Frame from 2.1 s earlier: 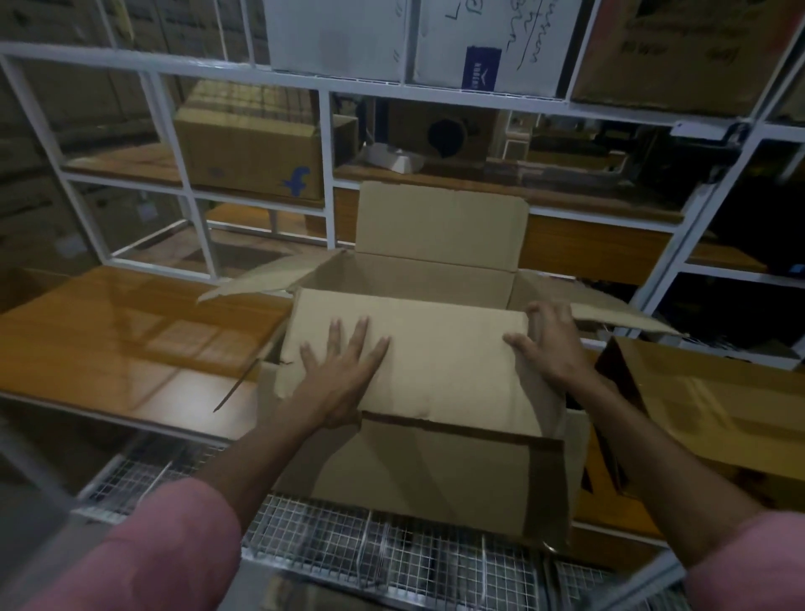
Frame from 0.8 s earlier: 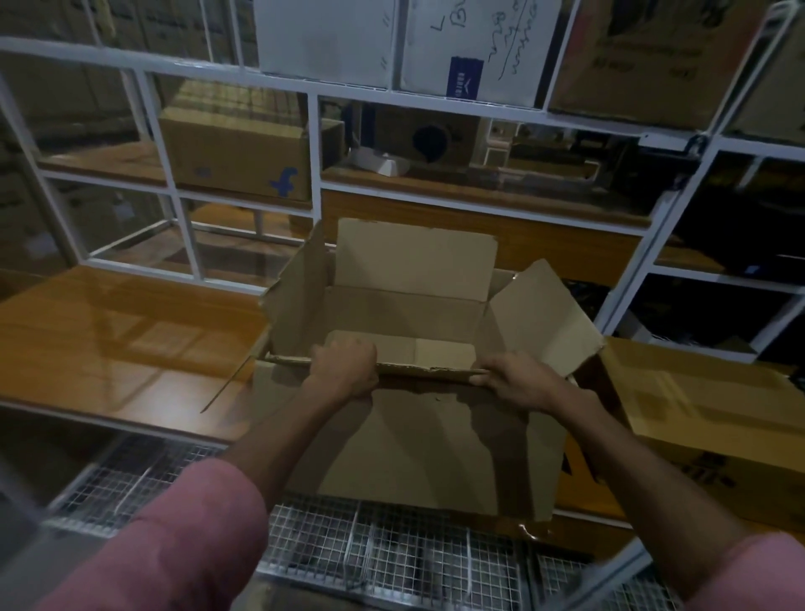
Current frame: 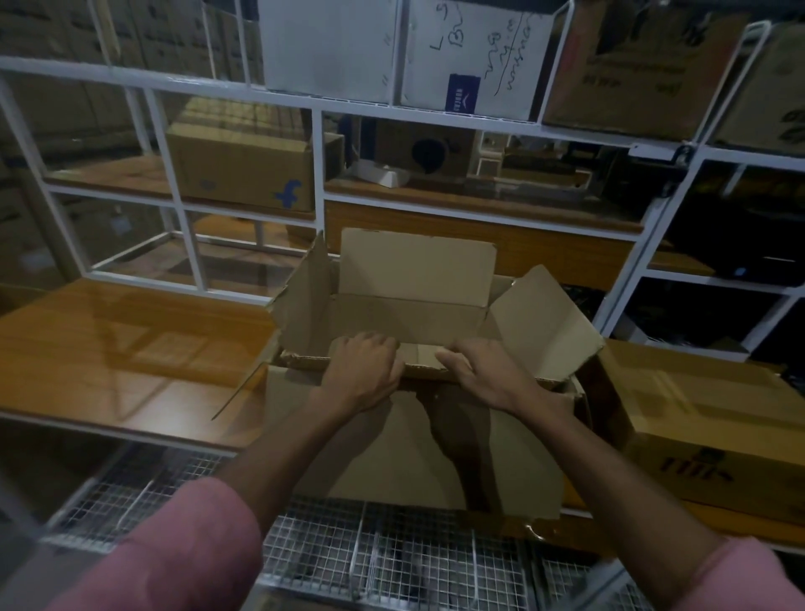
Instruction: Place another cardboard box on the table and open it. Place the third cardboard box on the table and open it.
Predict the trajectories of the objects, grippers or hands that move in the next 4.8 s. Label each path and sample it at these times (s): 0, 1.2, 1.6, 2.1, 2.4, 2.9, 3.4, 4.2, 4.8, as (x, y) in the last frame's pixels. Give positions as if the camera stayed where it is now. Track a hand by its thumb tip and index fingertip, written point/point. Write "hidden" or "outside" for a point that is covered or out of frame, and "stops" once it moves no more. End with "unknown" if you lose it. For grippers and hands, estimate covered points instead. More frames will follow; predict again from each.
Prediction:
yellow-brown cardboard box with white label: (704, 422) (704, 422) (704, 422) (691, 426) (679, 423) (671, 426) (674, 428) (710, 395) (739, 410)
left hand: (398, 354)/(390, 353) (725, 425)/(708, 396) (727, 425)/(693, 393) (675, 378)/(646, 356) (658, 365)/(634, 346) (654, 356)/(628, 340) (647, 354)/(621, 333) (698, 348)/(679, 299) (720, 360)/(687, 353)
right hand: (440, 350)/(442, 357) (786, 426)/(776, 409) (769, 439)/(771, 418) (750, 402)/(754, 390) (742, 384)/(750, 375) (742, 380)/(750, 372) (743, 380)/(752, 374) (802, 388)/outside outside

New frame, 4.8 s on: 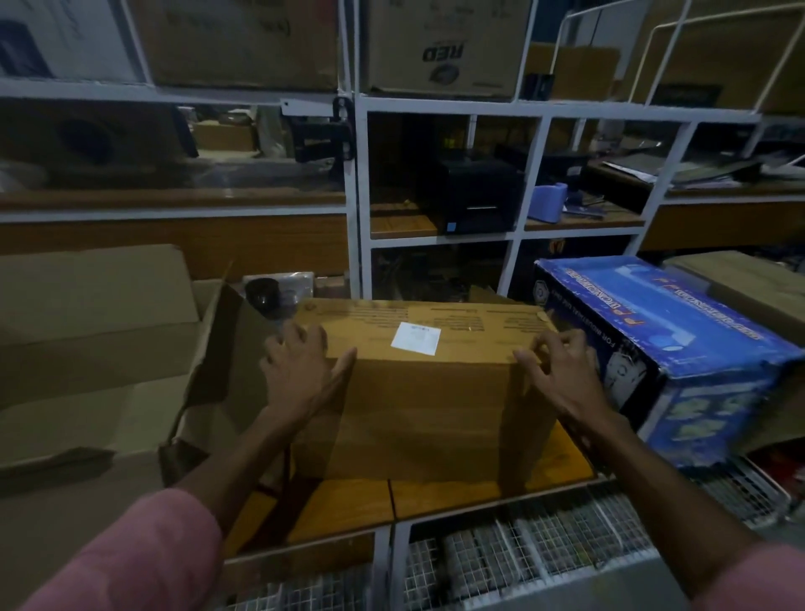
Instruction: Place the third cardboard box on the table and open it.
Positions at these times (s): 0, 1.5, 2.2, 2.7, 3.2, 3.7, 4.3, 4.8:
yellow-brown cardboard box with white label: (421, 384) (436, 377) (433, 385) (424, 388) (410, 389) (407, 395) (405, 389) (398, 384)
left hand: (351, 347)/(322, 347) (372, 322)/(352, 301) (379, 399)/(356, 357) (371, 422)/(347, 387) (369, 421)/(348, 387) (369, 421)/(341, 395) (402, 401)/(396, 390) (377, 394)/(365, 377)
right hand: (516, 354)/(533, 350) (494, 314)/(515, 293) (495, 398)/(519, 358) (483, 422)/(499, 391) (472, 416)/(487, 389) (462, 428)/(476, 399) (475, 389)/(491, 366) (485, 389)/(502, 384)

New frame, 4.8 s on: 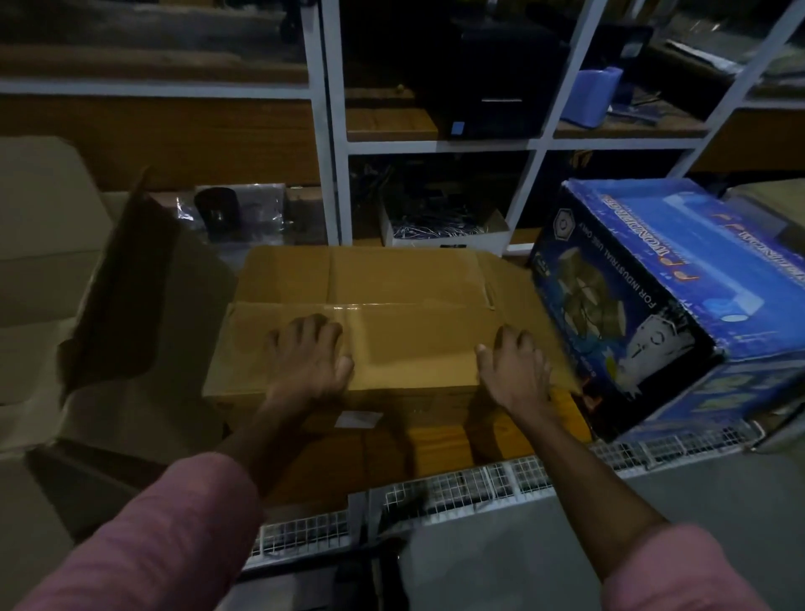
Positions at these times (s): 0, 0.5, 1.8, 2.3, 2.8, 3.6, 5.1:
yellow-brown cardboard box with white label: (377, 338) (373, 339) (408, 333) (413, 346) (422, 365) (415, 351) (400, 377)
left hand: (349, 355)/(335, 331) (370, 360)/(354, 323) (409, 331)/(387, 302) (423, 287)/(404, 310) (444, 415)/(425, 398) (386, 393)/(362, 357) (363, 371)/(344, 342)
right hand: (483, 350)/(504, 342) (514, 364)/(510, 334) (455, 352)/(468, 330) (456, 273)/(467, 299) (443, 413)/(436, 399) (430, 403)/(426, 389) (391, 368)/(396, 351)

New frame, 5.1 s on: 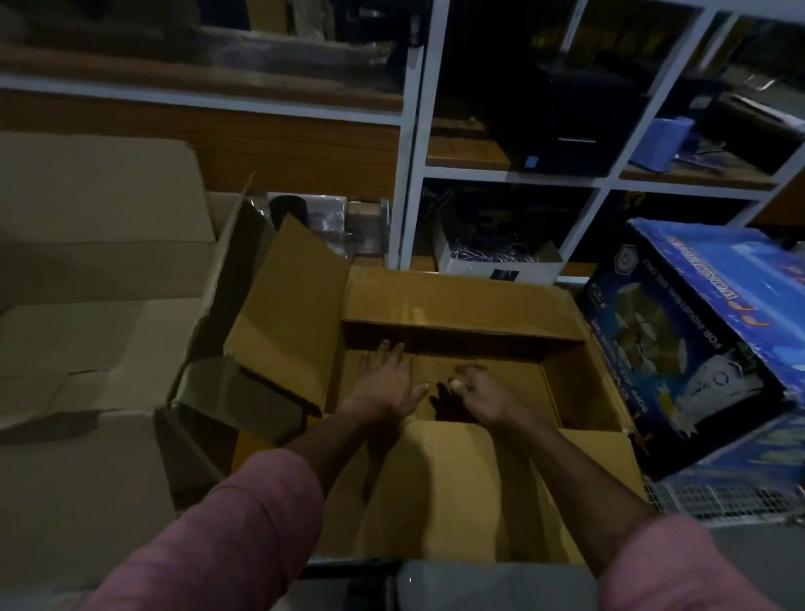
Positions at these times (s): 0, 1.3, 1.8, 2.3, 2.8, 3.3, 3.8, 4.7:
yellow-brown cardboard box with white label: (459, 391) (449, 353) (461, 374) (464, 383) (452, 365) (454, 362) (515, 333) outside
left hand: (426, 380)/(406, 350) (428, 324)/(411, 284) (436, 413)/(410, 373) (408, 460)/(373, 400) (392, 450)/(368, 393) (389, 421)/(360, 373) (375, 425)/(324, 355) unknown
right hand: (452, 380)/(455, 365) (455, 331)/(466, 305) (528, 436)/(528, 411) (554, 477)/(589, 424) (534, 450)/(556, 412) (548, 433)/(588, 399) (670, 468)/(745, 410) outside/(138, 196)

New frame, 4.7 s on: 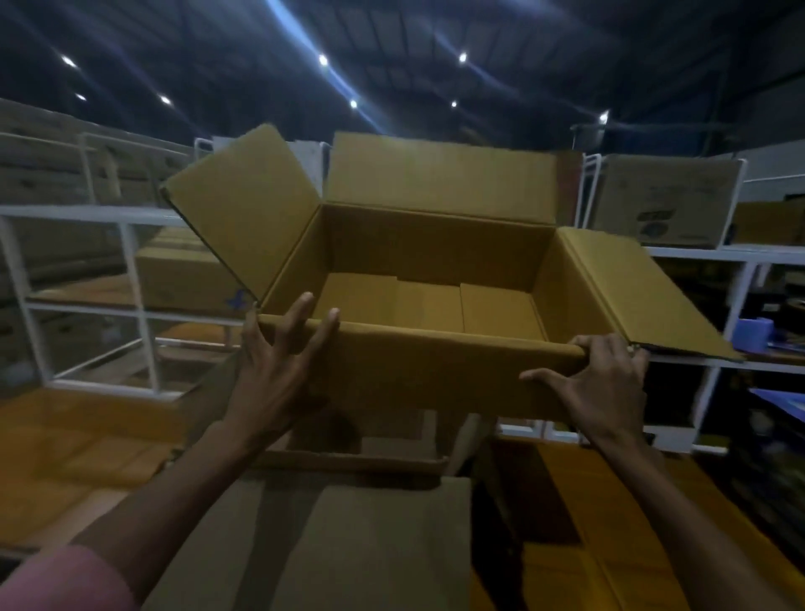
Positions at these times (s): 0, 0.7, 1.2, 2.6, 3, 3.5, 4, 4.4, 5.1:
yellow-brown cardboard box with white label: (428, 309) (329, 352) (339, 369) (332, 390) (327, 403) (326, 422) (325, 435) (339, 447) (359, 409)
left hand: (325, 408)/(331, 312) (245, 407)/(239, 340) (264, 418)/(259, 361) (277, 455)/(302, 379) (266, 454)/(301, 404) (266, 453)/(288, 455) (285, 444)/(288, 459) (305, 437)/(310, 422) (355, 375)/(355, 339)
right hand: (527, 375)/(572, 350) (391, 380)/(432, 359) (393, 386)/(425, 367) (382, 389)/(412, 375) (352, 408)/(376, 408) (347, 432)/(381, 443) (347, 457)/(370, 472) (346, 430)/(359, 421) (371, 375)/(379, 349)

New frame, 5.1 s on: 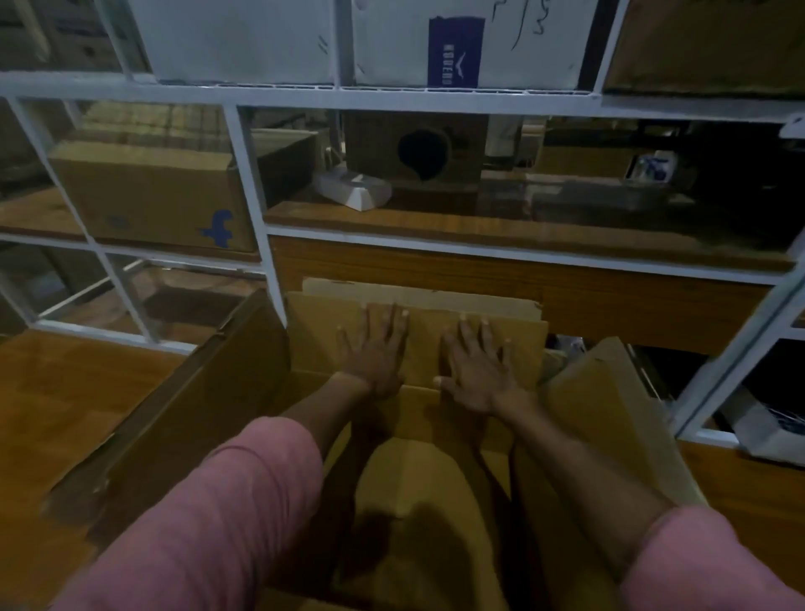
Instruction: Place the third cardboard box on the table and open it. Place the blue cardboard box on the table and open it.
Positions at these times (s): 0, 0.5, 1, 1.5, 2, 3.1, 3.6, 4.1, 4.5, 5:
yellow-brown cardboard box with white label: (415, 435) (421, 432) (402, 456) (374, 476) (385, 463) (385, 463) (385, 463) (385, 463) (385, 463) hidden
left hand: (408, 371)/(406, 309) (408, 372)/(410, 320) (363, 393)/(370, 349) (269, 422)/(277, 372) (291, 436)/(300, 385) (503, 488)/(513, 416) outside/(747, 567) outside outside outside
right hand: (434, 376)/(446, 326) (451, 374)/(455, 331) (413, 401)/(418, 366) (301, 444)/(314, 394) (337, 451)/(360, 400) (503, 485)/(514, 407) outside/(794, 551) outside outside outside

